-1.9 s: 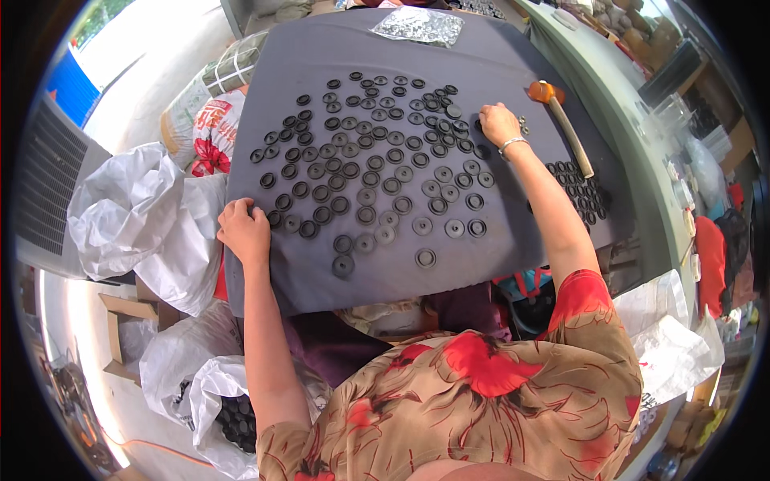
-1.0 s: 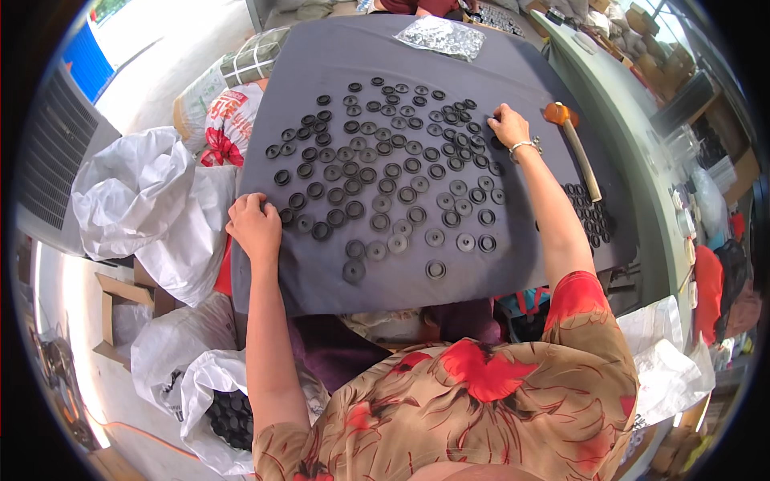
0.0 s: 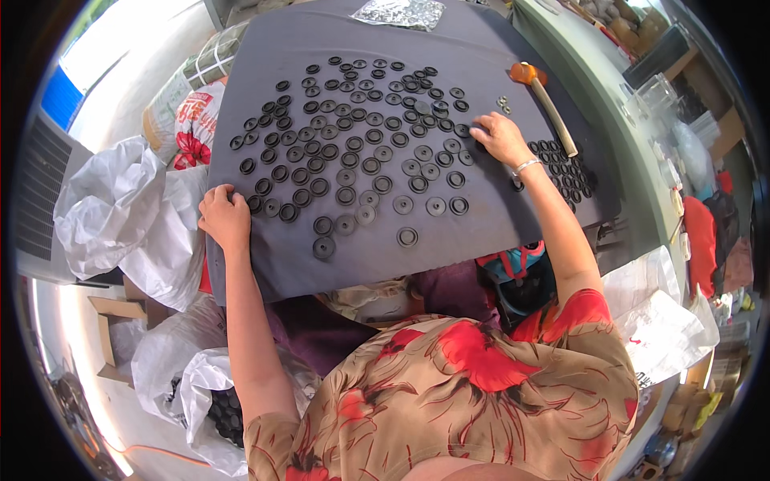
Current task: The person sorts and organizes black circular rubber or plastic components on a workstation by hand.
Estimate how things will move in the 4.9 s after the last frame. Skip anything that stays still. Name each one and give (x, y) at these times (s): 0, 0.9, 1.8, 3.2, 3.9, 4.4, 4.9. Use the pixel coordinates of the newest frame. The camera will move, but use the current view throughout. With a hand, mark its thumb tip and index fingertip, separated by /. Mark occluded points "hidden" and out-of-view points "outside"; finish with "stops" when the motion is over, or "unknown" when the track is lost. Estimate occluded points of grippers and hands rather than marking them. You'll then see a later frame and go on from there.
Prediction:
right hand: (470, 134)/(473, 125) (436, 135)/(435, 116) (468, 115)/(462, 114) (343, 98)/(342, 88) (425, 65)/(429, 61) (430, 75)/(422, 63) (401, 75)/(413, 62)

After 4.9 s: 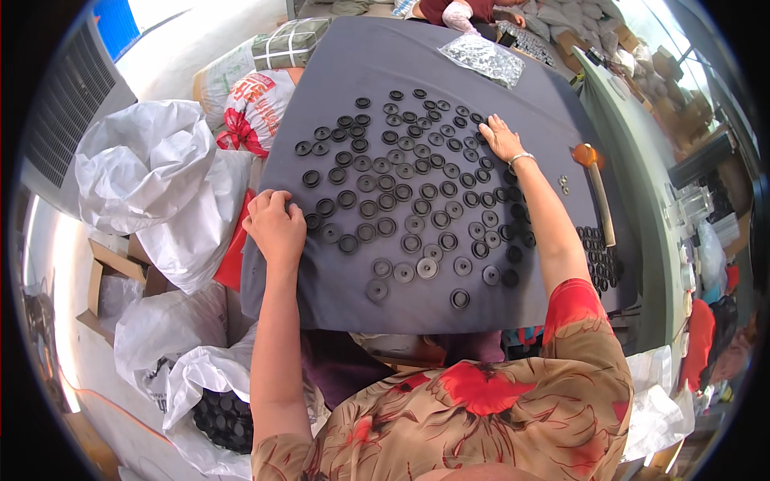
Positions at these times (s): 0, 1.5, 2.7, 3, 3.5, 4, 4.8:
black plastic disc: (559, 265) (559, 265) (559, 265) (559, 265) (558, 266) (552, 259) (565, 231)
left hand: (287, 209)/(284, 200) (292, 201)/(284, 187) (423, 301)/(422, 267) (395, 296)/(389, 258) (362, 275)/(354, 242) (337, 267)/(324, 240) (311, 268)/(297, 245)
right hand: (474, 127)/(485, 116) (310, 158)/(307, 132) (436, 318)/(443, 276) (416, 314)/(422, 269) (549, 271)/(559, 257) (547, 264)/(554, 252) (556, 230)/(564, 222)

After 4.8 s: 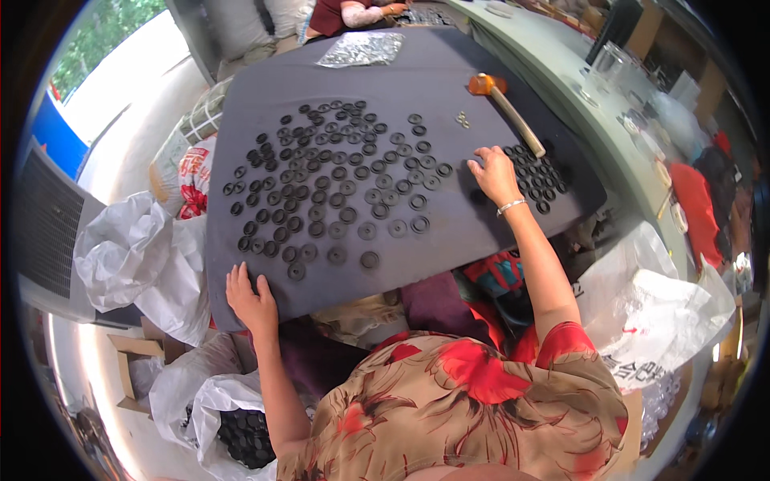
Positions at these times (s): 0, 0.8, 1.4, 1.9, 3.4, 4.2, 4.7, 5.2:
clear plastic bag of small metal parts: (362, 49) (362, 49) (359, 50) (392, 61) (424, 68) (429, 66) stops
black plastic disc: (479, 162) hidden hidden (477, 197) stops
left hand: (259, 279)/(243, 264) (260, 293)/(242, 281) (263, 300)/(247, 284) (262, 299)/(247, 286) (263, 292)/(246, 279) (251, 293)/(239, 281) (398, 105)/(399, 89) (422, 101)/(422, 93)
right hand: (471, 165)/(477, 155) (387, 70)/(393, 65) (385, 61)/(387, 63) (446, 62)/(448, 65) (413, 66)/(418, 62) (439, 87)/(439, 90) (437, 88)/(436, 91) (434, 81)/(435, 79)

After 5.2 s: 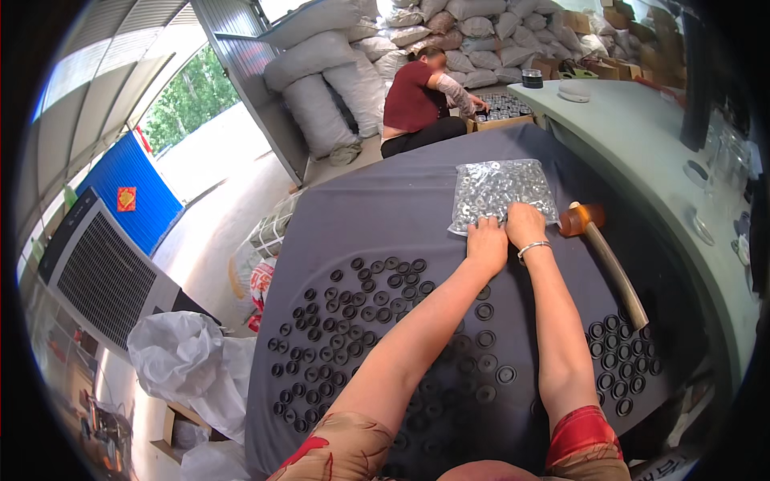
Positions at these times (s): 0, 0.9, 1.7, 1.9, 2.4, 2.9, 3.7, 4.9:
left hand: (498, 243)/(499, 232) (504, 232)/(500, 234) (499, 240)/(500, 229) (496, 241)/(491, 216) (492, 239)/(478, 210) stops
right hand: (511, 215)/(512, 210) (500, 199)/(502, 179) (525, 225)/(523, 220) (532, 224)/(529, 219) (524, 230)/(526, 226) (525, 234)/(529, 228) (526, 231)/(534, 227) (524, 228)/(529, 223)

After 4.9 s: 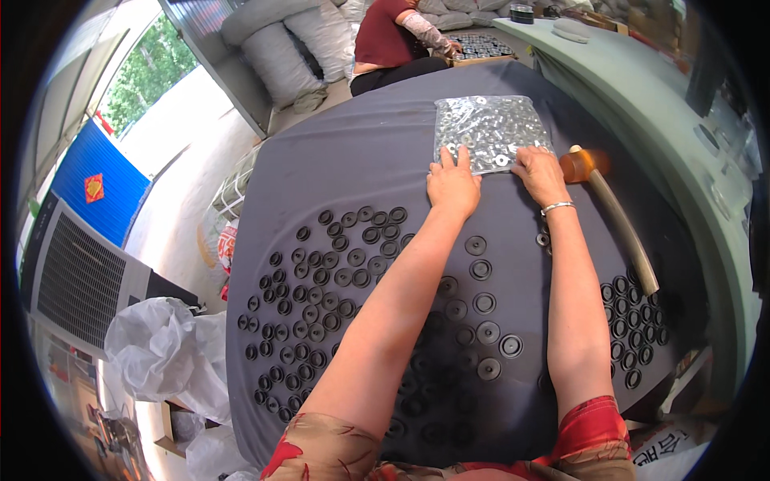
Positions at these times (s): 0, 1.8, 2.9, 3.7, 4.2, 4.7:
left hand: (476, 178)/(460, 146) (459, 173)/(452, 150) (473, 170)/(483, 175) (476, 168)/(485, 177) (486, 172)/(492, 179) (484, 170)/(492, 176)
right hand: (516, 169)/(522, 164) (499, 175)/(501, 169) (494, 174)/(494, 168) stops

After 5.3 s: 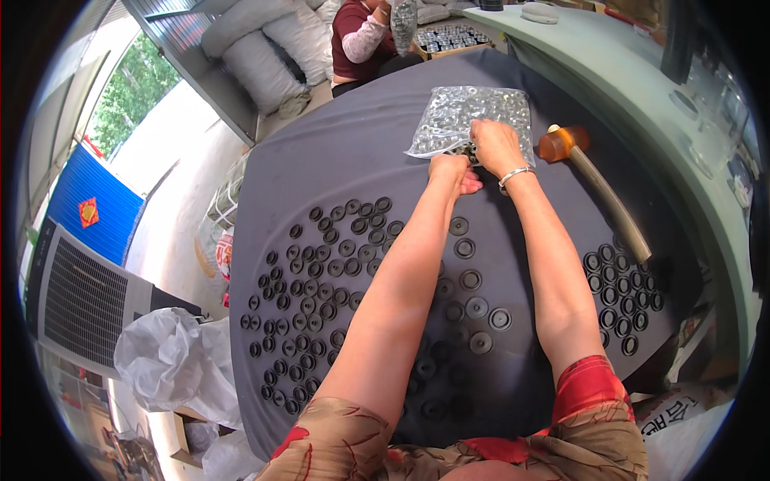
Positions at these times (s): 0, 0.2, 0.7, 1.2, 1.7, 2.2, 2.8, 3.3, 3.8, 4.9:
left hand: (466, 162)/(470, 169) (468, 161)/(470, 169) (469, 161)/(471, 170) (472, 164)/(473, 172) (470, 164)/(473, 173) (465, 162)/(469, 169) (465, 163)/(469, 170) (467, 163)/(469, 169) (454, 155)/(448, 166) (431, 158)/(423, 143)
right hand: (481, 137)/(478, 133) (482, 144)/(478, 139) (487, 150)/(484, 149) (489, 131)/(488, 129) (492, 147)/(486, 142) (493, 150)/(488, 144) (495, 146)/(490, 144) (495, 125)/(495, 122) (498, 133)/(499, 133) (469, 143)/(470, 136)

